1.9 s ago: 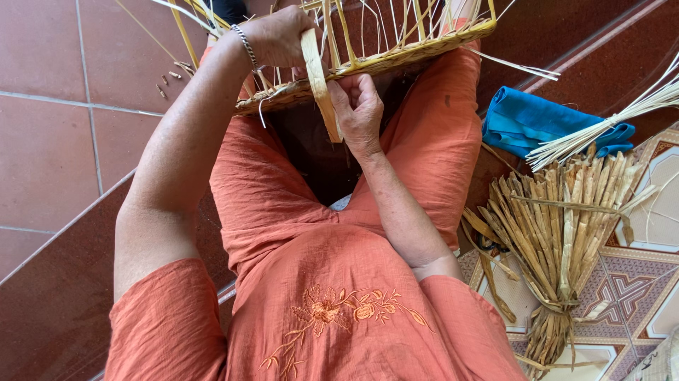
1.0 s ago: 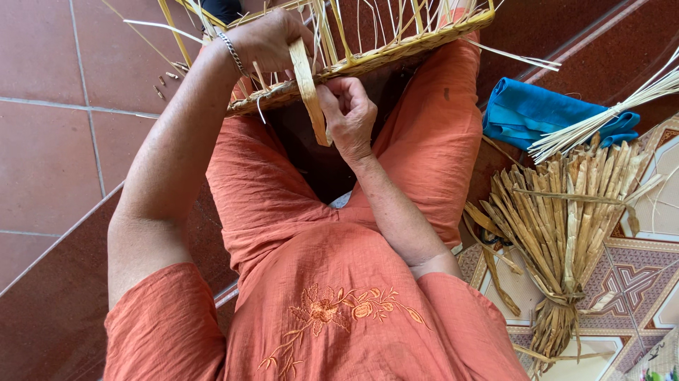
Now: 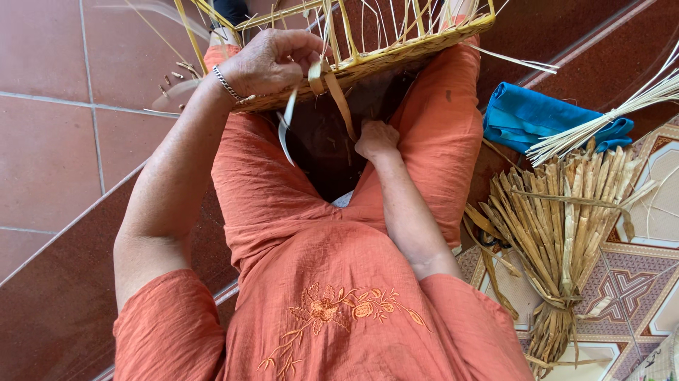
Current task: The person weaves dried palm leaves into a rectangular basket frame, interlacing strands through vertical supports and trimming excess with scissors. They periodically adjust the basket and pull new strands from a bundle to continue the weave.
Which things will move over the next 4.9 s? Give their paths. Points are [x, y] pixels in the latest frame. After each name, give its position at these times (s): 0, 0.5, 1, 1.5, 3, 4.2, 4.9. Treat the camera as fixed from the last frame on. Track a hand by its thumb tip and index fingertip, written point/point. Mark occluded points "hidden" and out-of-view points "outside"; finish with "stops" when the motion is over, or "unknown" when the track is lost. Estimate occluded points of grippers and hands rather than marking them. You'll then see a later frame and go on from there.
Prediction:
flat dried palm leaf strip: [337, 95] [329, 83] [358, 92] [337, 80] [318, 114] [379, 171] [459, 122]
left hand: [300, 70]/[325, 51] [287, 94]/[321, 46] [322, 69]/[317, 61] [318, 53]/[315, 56] [320, 71]/[312, 66] [328, 71]/[306, 48] [323, 50]/[311, 37]
right hand: [358, 140]/[360, 125] [334, 92]/[339, 99] [369, 97]/[378, 104] [349, 97]/[392, 65] [310, 135]/[322, 137] [406, 145]/[392, 153] [482, 141]/[487, 113]

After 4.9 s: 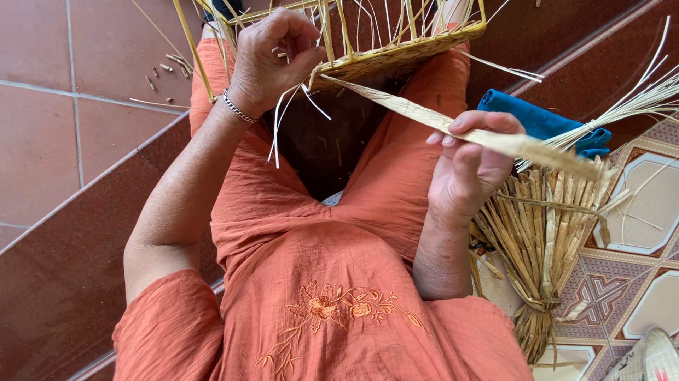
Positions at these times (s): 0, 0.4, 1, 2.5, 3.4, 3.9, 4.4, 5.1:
rectangular woven basket frame: [343, 39] [343, 40] [348, 53] [348, 55] [346, 51] [346, 45] [344, 41] [339, 31]
flat dried palm leaf strip: [456, 127] [362, 142] [335, 106] [323, 112] [327, 109] [336, 109] [333, 97] [381, 111]
left hand: [322, 50]/[311, 36] [325, 70]/[314, 26] [315, 68]/[316, 51] [311, 81]/[315, 65] [303, 75]/[319, 67] [301, 104]/[310, 70] [322, 77]/[315, 64] [317, 66]/[308, 61]
right hand: [478, 147]/[483, 119] [383, 117]/[359, 157] [344, 98]/[347, 95] [324, 91]/[333, 91] [337, 143]/[336, 138] [341, 155]/[354, 140] [335, 99]/[341, 104] [406, 115]/[399, 109]

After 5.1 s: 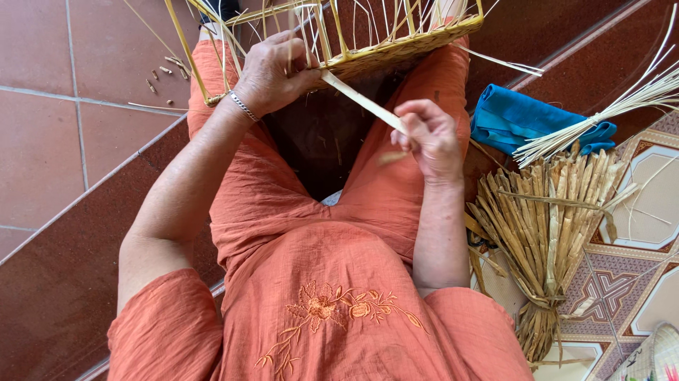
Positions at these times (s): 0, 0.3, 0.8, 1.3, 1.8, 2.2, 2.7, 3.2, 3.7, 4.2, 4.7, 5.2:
rectangular woven basket frame: [339, 36] [339, 42] [340, 47] [343, 54] stops
flat dried palm leaf strip: [382, 113] [427, 115] [335, 104] [331, 87] [315, 109] [313, 113] [317, 108] [315, 108] [349, 97] [392, 108] [421, 115] [432, 114]
left hand: [318, 70]/[309, 66] [287, 54]/[307, 32] [322, 84]/[315, 33] [312, 51]/[313, 44] [326, 81]/[325, 69] [325, 75]/[326, 64] [332, 82]/[334, 75] [325, 83]/[331, 72] [314, 79]/[336, 74] [313, 100]/[331, 77] [325, 71]/[326, 71] [318, 60]/[325, 62]
right hand: [406, 117]/[399, 111] [434, 138]/[427, 116] [338, 123]/[341, 135] [357, 88]/[357, 88] [331, 90]/[340, 97] [332, 88]/[342, 94] [330, 92]/[338, 92] [330, 92]/[338, 91] [398, 124]/[400, 126] [450, 124]/[461, 108] [351, 85]/[368, 94] [366, 85]/[380, 92]

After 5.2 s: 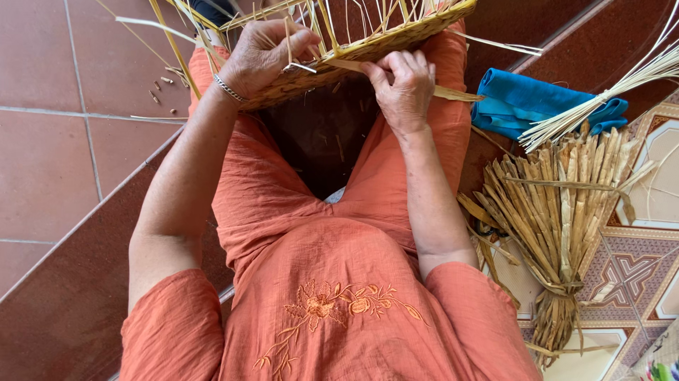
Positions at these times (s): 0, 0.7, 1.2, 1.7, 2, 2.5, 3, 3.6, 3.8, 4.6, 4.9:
rectangular woven basket frame: [331, 32] [328, 28] [326, 23] [325, 26] [325, 28] [326, 26] [324, 26] [324, 26] [325, 27] [318, 26] [317, 28]
flat dried palm leaf strip: [435, 91] [423, 102] [346, 91] [303, 85] [302, 85] [308, 79] [310, 76] [312, 68] [307, 70] [391, 89] [366, 86]
left hand: [308, 39]/[317, 42] [282, 3]/[307, 7] [328, 56]/[330, 33] [314, 48]/[310, 38] [317, 51]/[314, 39] [313, 48]/[317, 43] [314, 57]/[321, 46] [320, 57]/[315, 46] [318, 55]/[312, 37] [299, 77]/[307, 50] [321, 64]/[314, 58]
right hand: [363, 66]/[378, 72] [427, 112]/[423, 106] [353, 55]/[340, 82] [309, 95]/[306, 86] [328, 74]/[335, 72] [325, 63]/[338, 67] [327, 65]/[335, 67] [320, 65]/[332, 64] [333, 72]/[335, 77] [464, 112]/[473, 84] [351, 84]/[361, 84]

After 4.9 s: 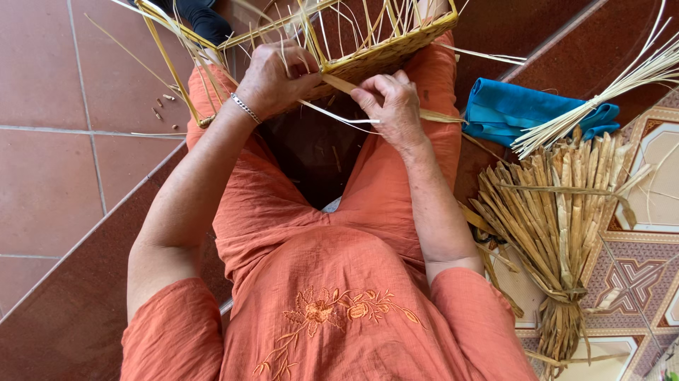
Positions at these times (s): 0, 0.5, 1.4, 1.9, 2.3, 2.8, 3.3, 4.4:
rectangular woven basket frame: [318, 40] [317, 41] [312, 28] [313, 35] stops
flat dried palm leaf strip: [366, 96] [394, 99] [354, 80] [340, 69] [343, 65] [348, 66] [346, 62] [344, 93]
left hand: [322, 75]/[315, 69] [278, 71]/[294, 46] [333, 50]/[339, 30] [329, 49]/[332, 40] [336, 63]/[332, 49] [330, 55]/[326, 53] [333, 58]/[347, 28] [323, 70]/[326, 62]
right hand: [352, 94]/[361, 94] [412, 93]/[405, 87] [359, 52]/[353, 72] [336, 73]/[345, 80] [337, 66]/[346, 76] [334, 65]/[354, 69] [330, 77]/[347, 69] [333, 99]/[341, 88]

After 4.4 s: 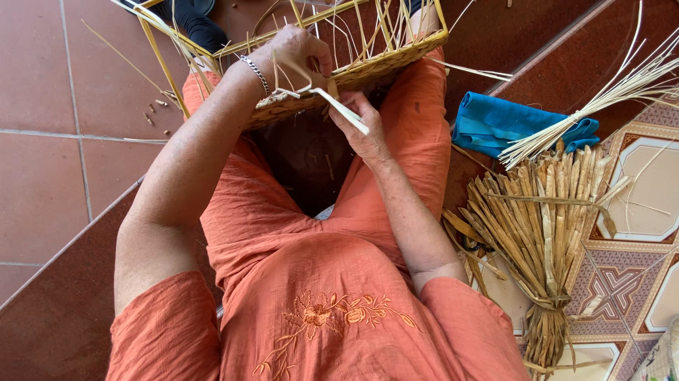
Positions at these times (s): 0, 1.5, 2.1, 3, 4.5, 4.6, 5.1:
flat dried palm leaf strip: [339, 106] [328, 82] [330, 68] [335, 65] [334, 84] [343, 105] [362, 107]
left hand: [320, 84]/[323, 76] [329, 59]/[338, 48] [329, 67]/[338, 50] [335, 72]/[340, 53] [331, 73]/[332, 59] [326, 72]/[323, 65] [344, 69]/[337, 43]
right hand: [329, 112]/[337, 101] [365, 71]/[358, 76] [334, 79]/[347, 86] [332, 80]/[345, 79] [327, 86]/[336, 86] [332, 88]/[342, 93] [362, 105]/[364, 94]

